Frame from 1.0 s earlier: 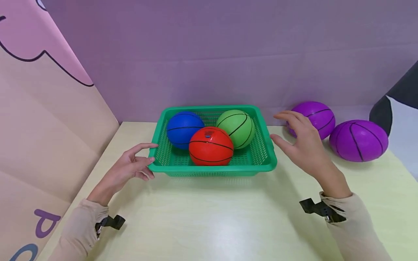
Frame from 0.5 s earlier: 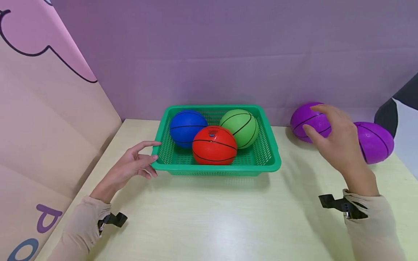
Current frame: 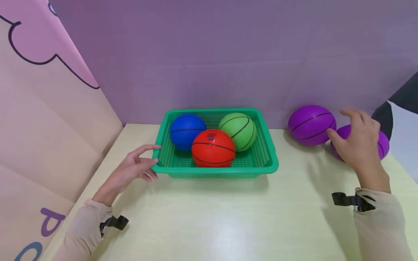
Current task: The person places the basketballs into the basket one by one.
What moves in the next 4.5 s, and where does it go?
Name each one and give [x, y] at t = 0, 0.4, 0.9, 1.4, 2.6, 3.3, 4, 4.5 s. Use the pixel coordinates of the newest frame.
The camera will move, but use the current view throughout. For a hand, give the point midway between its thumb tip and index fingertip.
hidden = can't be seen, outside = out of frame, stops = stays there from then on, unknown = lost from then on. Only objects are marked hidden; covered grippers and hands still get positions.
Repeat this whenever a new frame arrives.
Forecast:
purple basketball: [360, 143] [360, 143] [360, 145] [359, 145] [361, 146] [365, 147] [367, 148] [371, 147]
right hand: [339, 121] [345, 125] [363, 129] [362, 131] [359, 138] [366, 140] [370, 139] [373, 137]

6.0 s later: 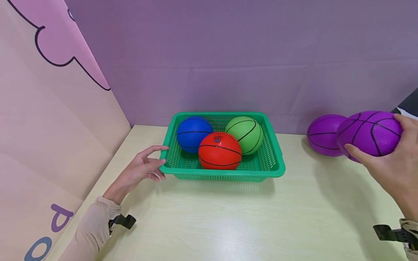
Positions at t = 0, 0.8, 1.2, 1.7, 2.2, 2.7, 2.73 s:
purple basketball: [372, 136] [356, 129] [339, 126] [316, 120] [288, 111] [259, 104] [258, 103]
right hand: [374, 131] [356, 125] [342, 123] [318, 118] [291, 111] [264, 100] [264, 100]

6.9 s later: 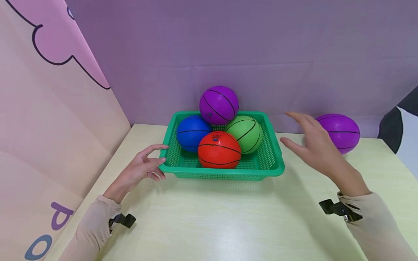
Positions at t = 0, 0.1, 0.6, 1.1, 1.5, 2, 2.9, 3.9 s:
right hand: [289, 127] [292, 127] [312, 124] [333, 127] [332, 129] [336, 130] [328, 135] [325, 131]

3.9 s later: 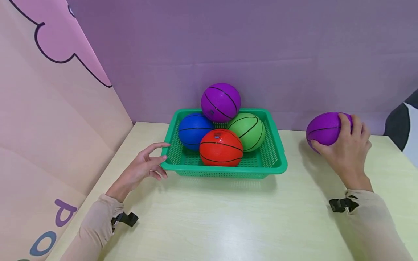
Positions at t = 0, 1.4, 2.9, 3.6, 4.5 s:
purple basketball: [333, 133] [319, 138] [322, 125] [314, 123] [278, 130]
right hand: [329, 129] [314, 130] [323, 118] [315, 119] [279, 128]

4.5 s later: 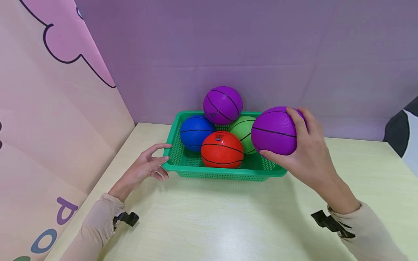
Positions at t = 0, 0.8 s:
purple basketball: [279, 133] [266, 141]
right hand: [280, 131] [271, 140]

